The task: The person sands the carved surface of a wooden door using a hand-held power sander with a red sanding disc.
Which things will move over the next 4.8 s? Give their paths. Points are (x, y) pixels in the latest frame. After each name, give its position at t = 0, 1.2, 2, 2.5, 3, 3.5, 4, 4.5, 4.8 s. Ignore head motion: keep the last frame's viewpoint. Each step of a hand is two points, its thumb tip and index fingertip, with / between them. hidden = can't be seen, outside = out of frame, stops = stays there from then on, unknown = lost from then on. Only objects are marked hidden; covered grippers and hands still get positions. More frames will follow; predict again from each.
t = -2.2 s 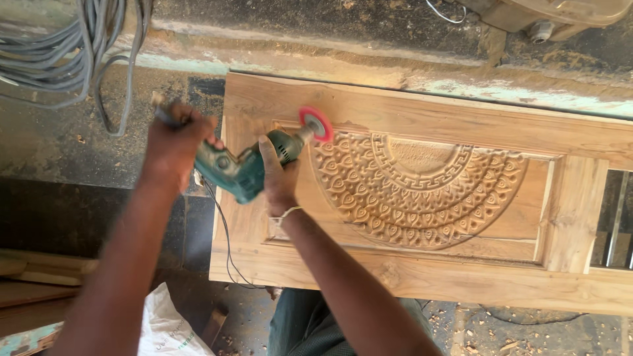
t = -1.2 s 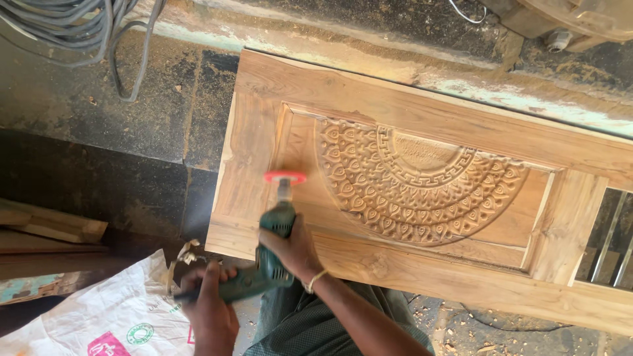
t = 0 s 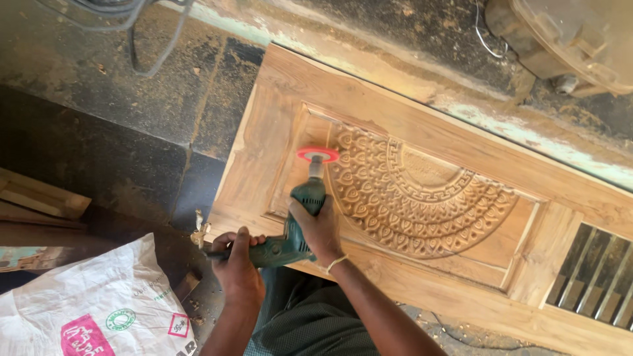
green power drill with red sanding disc: (298, 225) (288, 281) (287, 272) (301, 261) (332, 286) (301, 226) (301, 221) (295, 175) (306, 194)
left hand: (245, 231)/(236, 237) (237, 303)/(232, 311) (234, 296)/(230, 303) (249, 274)/(246, 284) (278, 292)/(274, 298) (250, 218)/(242, 224) (277, 187)/(267, 182) (249, 141)/(238, 140) (255, 174)/(244, 176)
right hand: (292, 203)/(312, 203) (281, 262)/(297, 254) (277, 253)/(289, 246) (291, 239)/(309, 234) (321, 265)/(345, 265) (300, 203)/(305, 201) (313, 203)/(310, 205) (302, 151)/(304, 155) (307, 173)/(320, 179)

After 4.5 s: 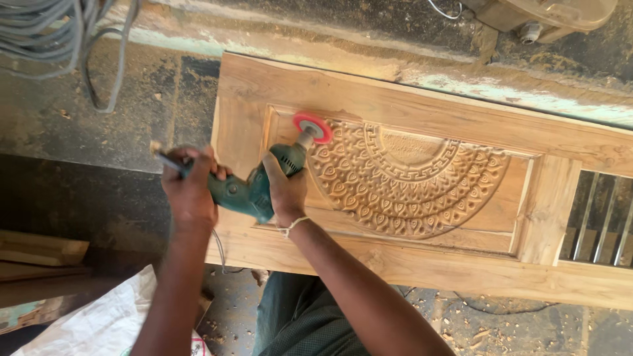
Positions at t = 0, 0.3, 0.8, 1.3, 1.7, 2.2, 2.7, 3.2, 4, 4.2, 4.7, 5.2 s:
green power drill with red sanding disc: (264, 184) (280, 201) (318, 217) (293, 187) (304, 200) (346, 212) (335, 206) (282, 197) (287, 209) (288, 222) (319, 272) (306, 269)
left hand: (208, 159)/(196, 160) (222, 190)/(211, 195) (264, 215)/(254, 219) (245, 156)/(231, 157) (249, 184)/(239, 188) (317, 261)/(320, 261) (285, 211)/(279, 212) (232, 153)/(221, 163) (250, 166)/(238, 175) (247, 175)/(235, 185) (274, 266)/(266, 262) (251, 268)/(244, 265)
right hand: (267, 158)/(273, 161) (277, 179)/(294, 182) (313, 196)/(327, 201) (298, 163)/(299, 165) (301, 176)/(308, 177) (329, 210)/(347, 183) (327, 185)/(327, 183) (288, 173)/(291, 171) (296, 192)/(294, 194) (295, 202)/(294, 202) (329, 244)/(318, 238) (312, 244)/(305, 236)

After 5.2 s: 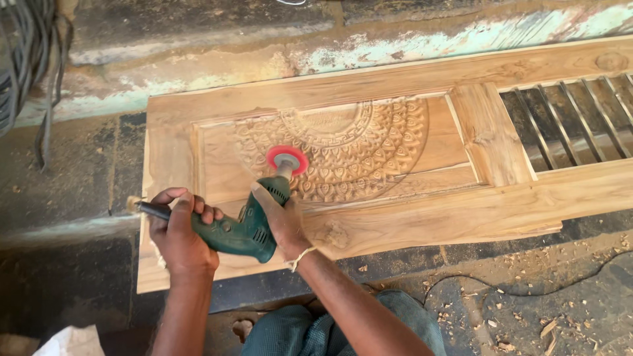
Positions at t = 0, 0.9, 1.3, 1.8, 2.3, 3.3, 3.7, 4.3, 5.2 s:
green power drill with red sanding disc: (256, 214) (265, 208) (280, 215) (326, 242) (342, 256) (324, 251) (348, 232) (375, 146) (361, 127)
left hand: (187, 198)/(179, 193) (191, 190)/(183, 185) (212, 204)/(204, 197) (258, 241)/(253, 240) (279, 264)/(274, 261) (256, 244)/(249, 245) (293, 257)/(289, 259) (452, 165)/(454, 177) (443, 129)/(451, 137)
right hand: (256, 187)/(255, 193) (263, 183)/(268, 186) (284, 191)/(287, 193) (320, 216)/(318, 215) (334, 231)/(335, 227) (317, 228)/(318, 221) (323, 226)/(332, 212) (367, 172)/(351, 143) (358, 138)/(324, 122)

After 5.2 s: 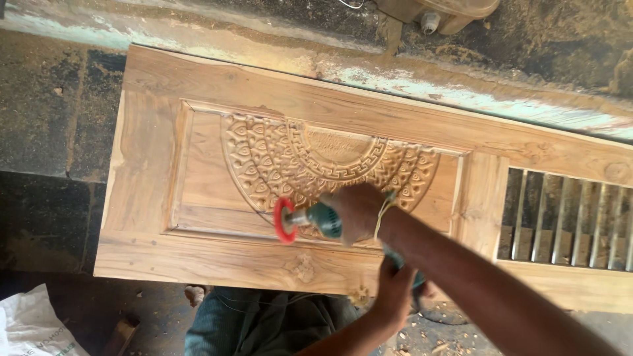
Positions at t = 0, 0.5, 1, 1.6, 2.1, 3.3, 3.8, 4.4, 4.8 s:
green power drill with red sanding disc: (354, 224) (354, 230) (345, 224) (342, 235) (337, 234) (333, 245) (316, 264) (330, 243) (319, 242)
left hand: (420, 256)/(423, 262) (414, 269)/(413, 278) (398, 268)/(398, 277) (398, 271)/(401, 284) (388, 281)/(384, 291) (372, 304)/(366, 313) (320, 334)/(310, 334) (364, 306)/(357, 313) (342, 307)/(332, 315)
right hand: (350, 243)/(323, 207) (350, 251)/(332, 217) (337, 250)/(327, 211) (333, 260)/(320, 224) (328, 258)/(322, 218) (320, 266)/(323, 215) (299, 266)/(318, 241) (313, 260)/(320, 225) (302, 251)/(319, 220)

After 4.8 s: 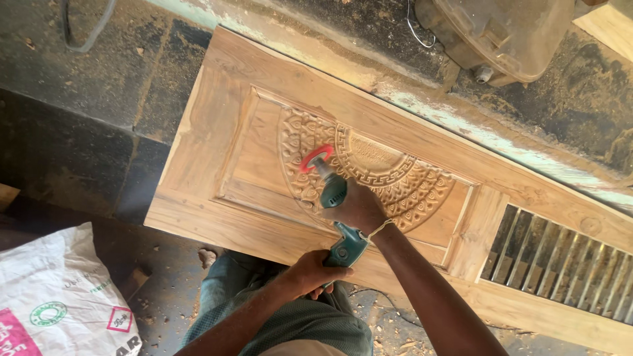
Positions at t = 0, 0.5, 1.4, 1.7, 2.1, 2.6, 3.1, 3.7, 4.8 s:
green power drill with red sanding disc: (342, 212) (349, 202) (366, 192) (350, 206) (324, 219) (333, 219) (337, 196) (337, 197) (329, 186)
left hand: (351, 274)/(338, 277) (374, 259)/(369, 265) (393, 236)/(389, 249) (357, 259)/(347, 271) (336, 274)/(328, 282) (355, 269)/(349, 278) (336, 249)/(323, 258) (350, 249)/(342, 256) (325, 240)/(307, 245)
right hand: (326, 216)/(346, 191) (330, 221)/(341, 182) (350, 210)/(351, 170) (333, 210)/(358, 182) (305, 226)/(325, 198) (317, 229)/(333, 194) (323, 197)/(348, 182) (324, 202)/(343, 173) (313, 184)/(337, 171)

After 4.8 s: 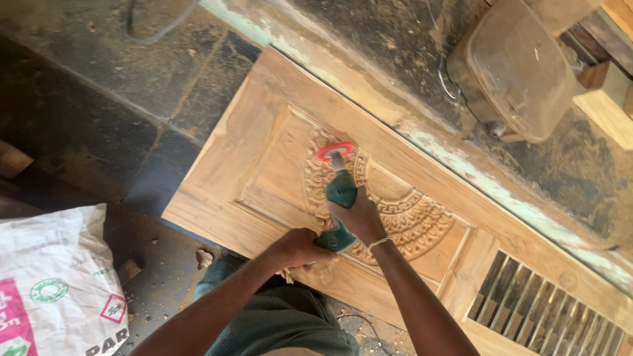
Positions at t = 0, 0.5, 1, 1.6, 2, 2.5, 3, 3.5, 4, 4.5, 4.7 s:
green power drill with red sanding disc: (343, 208) (351, 205) (353, 198) (341, 198) (348, 192) (315, 199) (336, 194) (333, 193) (312, 207) (303, 181) (300, 163)
left hand: (333, 259)/(314, 263) (359, 257)/(349, 264) (365, 248)/(357, 252) (335, 248)/(324, 249) (354, 243)/(346, 248) (307, 250)/(294, 251) (326, 244)/(314, 244) (321, 243)/(305, 241) (300, 259)/(283, 245) (293, 155)/(287, 143) (298, 121)/(294, 116)
right hand: (330, 204)/(351, 195) (337, 212)/(358, 187) (342, 203)/(361, 175) (328, 197)/(354, 185) (337, 197)/(357, 168) (302, 196)/(328, 183) (321, 191)/(348, 182) (322, 189)/(347, 183) (301, 205)/(322, 194) (311, 165)/(307, 169) (309, 148)/(301, 155)

